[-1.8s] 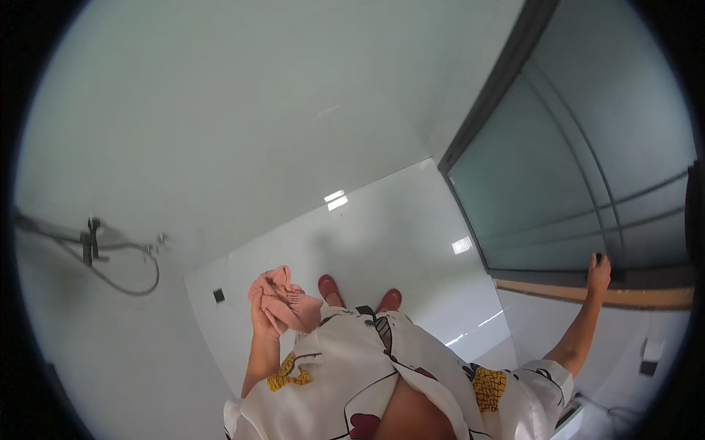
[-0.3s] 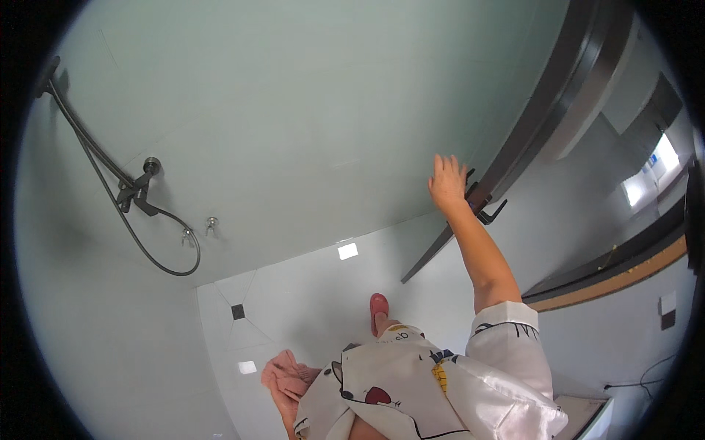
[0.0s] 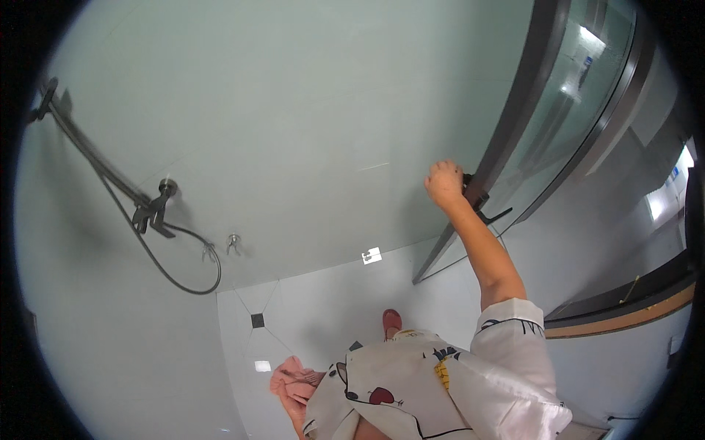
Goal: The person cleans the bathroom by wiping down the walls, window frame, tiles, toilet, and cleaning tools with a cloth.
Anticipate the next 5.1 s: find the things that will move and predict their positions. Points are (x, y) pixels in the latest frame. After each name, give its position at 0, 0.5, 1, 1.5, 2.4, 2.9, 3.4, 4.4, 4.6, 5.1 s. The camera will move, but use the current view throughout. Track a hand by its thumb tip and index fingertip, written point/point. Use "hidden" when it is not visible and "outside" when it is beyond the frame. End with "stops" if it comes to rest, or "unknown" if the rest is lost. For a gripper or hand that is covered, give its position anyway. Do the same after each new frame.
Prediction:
pink cloth: (294, 381) (295, 328) (350, 214) (404, 207) (326, 239) (290, 219) (265, 85) (77, 80) (129, 100) (180, 157)
dark-framed glass door: (529, 137) (473, 133) stops
left hand: (278, 376)/(291, 364) (279, 320)/(293, 317) (335, 211)/(339, 185) (259, 81)/(267, 52) (259, 81)/(270, 55) (275, 70)/(287, 48) (219, 116)/(210, 91) (151, 281)/(139, 269) (147, 300)/(139, 291) (174, 346)/(173, 342)
right hand: (428, 175)/(434, 167) (392, 186)/(395, 181) (368, 201)/(348, 202) (407, 196)/(404, 198) (335, 224)/(326, 220) (297, 206)/(290, 209) (252, 109)/(259, 88) (71, 87)/(65, 86) (120, 104)/(121, 101) (177, 169)/(184, 164)

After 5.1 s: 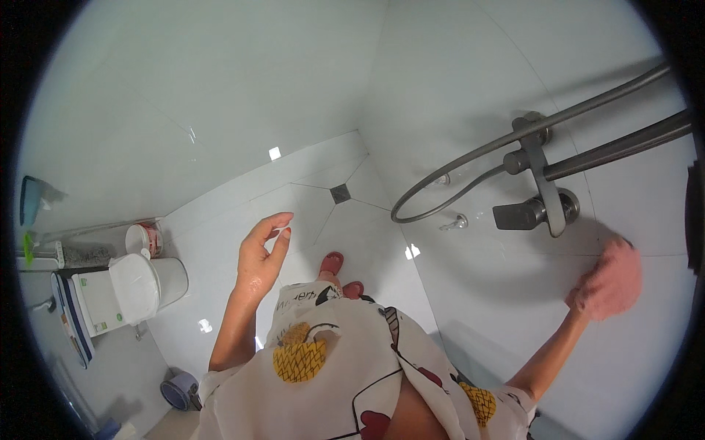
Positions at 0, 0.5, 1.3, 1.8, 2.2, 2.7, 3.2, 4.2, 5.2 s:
pink cloth: (611, 278) (543, 248) (582, 62) hidden hidden hidden hidden hidden hidden
left hand: (286, 227)/(288, 213) (344, 161)/(357, 131) outside unknown
right hand: (599, 254)/(600, 266) (509, 210)/(517, 224) (567, 32)/(583, 29) unknown

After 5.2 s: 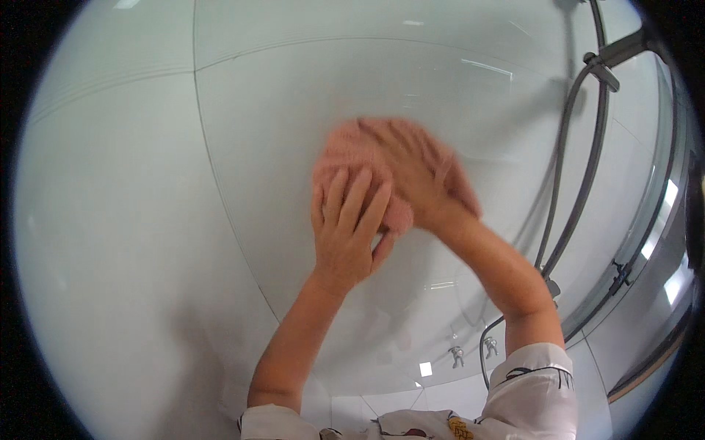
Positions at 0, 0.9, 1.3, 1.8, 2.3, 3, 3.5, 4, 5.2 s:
pink cloth: (380, 163) (534, 65) (539, 154) (439, 271) (350, 231) (311, 282) (360, 301) (462, 291) (365, 344)
left hand: (393, 221)/(379, 179) (511, 27)/(518, 14) (517, 144)/(532, 133) (417, 296)/(431, 287) (306, 262)/(307, 236) (306, 327)/(288, 319) (374, 328)/(352, 325) (468, 316)/(448, 309) (352, 353)/(339, 352)
right hand: (364, 180)/(352, 131) (535, 30)/(540, 10) (535, 135)/(541, 114) (437, 281)/(450, 264) (354, 245)/(342, 231) (293, 309)/(291, 304) (343, 320)/(345, 320) (449, 311)/(445, 311) (342, 357)/(338, 355)

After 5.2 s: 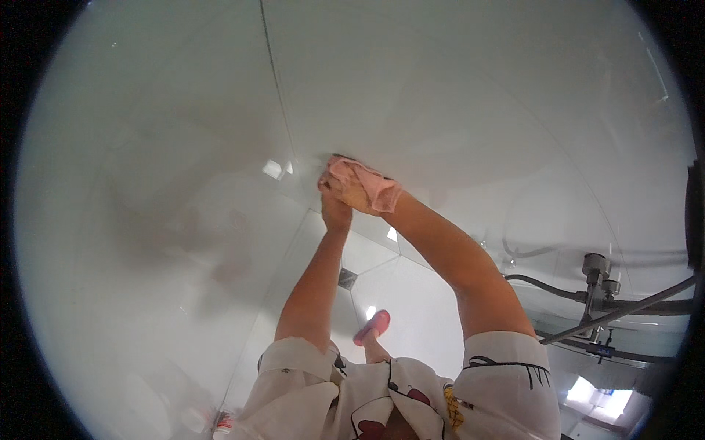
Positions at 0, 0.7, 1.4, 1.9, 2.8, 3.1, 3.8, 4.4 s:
pink cloth: (361, 180) (471, 259) (337, 319) (394, 351) (409, 268) (413, 269) (421, 253) (298, 198)
left hand: (337, 182)/(320, 172) (462, 273)/(461, 256) (353, 291)/(345, 291) (386, 329)/(381, 324) (408, 263)/(414, 257) (411, 266)/(422, 260) (429, 247)/(436, 248) (282, 188)/(300, 192)
right hand: (321, 185)/(317, 180) (452, 247)/(451, 244) (354, 329)/(345, 331) (400, 351)/(406, 343) (334, 303)/(336, 295) (392, 291)/(406, 288) (348, 317)/(351, 311) (339, 316)/(343, 309)

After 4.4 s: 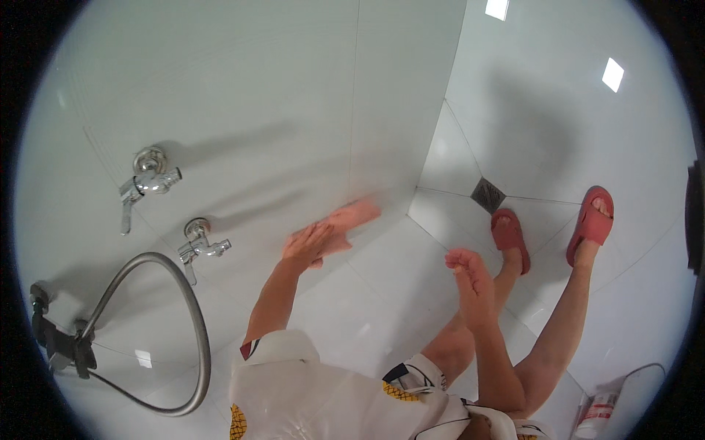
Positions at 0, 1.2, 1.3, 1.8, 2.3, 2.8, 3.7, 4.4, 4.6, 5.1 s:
pink cloth: (339, 225) (416, 41) (422, 43) (432, 123) (387, 230) (362, 241) (354, 321) (345, 396) (349, 405) (239, 424)
left hand: (317, 251)/(327, 228) (404, 42)/(414, 20) (408, 45)/(417, 23) (415, 144)/(426, 126) (380, 239)/(381, 227) (355, 248)/(355, 232) (343, 313)/(345, 308) (341, 416)/(343, 392) (368, 427)/(367, 401) outside
right hand: (458, 266)/(452, 251) (437, 161)/(436, 145) (441, 166)/(441, 151) (436, 201)/(433, 192) (446, 226)/(444, 219) (443, 244)/(441, 237) (431, 320)/(433, 310) (340, 409)/(370, 380) (333, 412)/(351, 400) (228, 422)/(234, 412)

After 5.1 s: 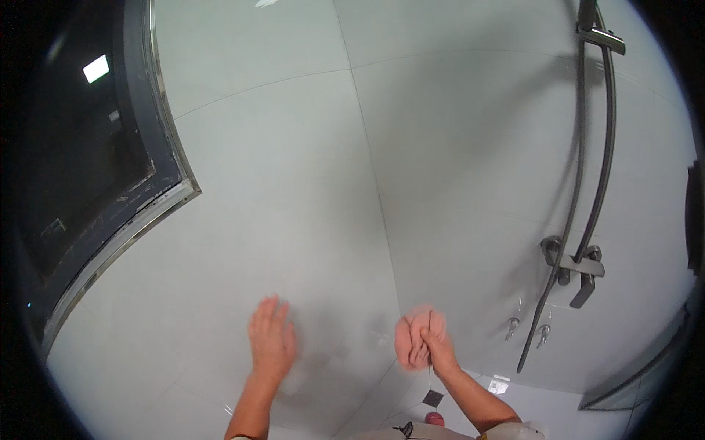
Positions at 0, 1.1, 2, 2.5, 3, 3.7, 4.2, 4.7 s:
pink cloth: (419, 337) (367, 137) outside (132, 32) (280, 2) (231, 56) (201, 117) (337, 98)
left hand: (287, 325)/(284, 302) (192, 238)/(162, 208) (216, 168)/(194, 129) (219, 158)/(199, 125) (214, 156)/(202, 120) (183, 179)/(151, 154) (184, 180)/(152, 157) (179, 183)/(157, 158)
right hand: (423, 327)/(418, 324) (346, 156)/(354, 134) outside (121, 61)/(125, 40) (263, 16)/outside (216, 77)/(215, 55) (202, 144)/(198, 116) (324, 110)/(328, 100)

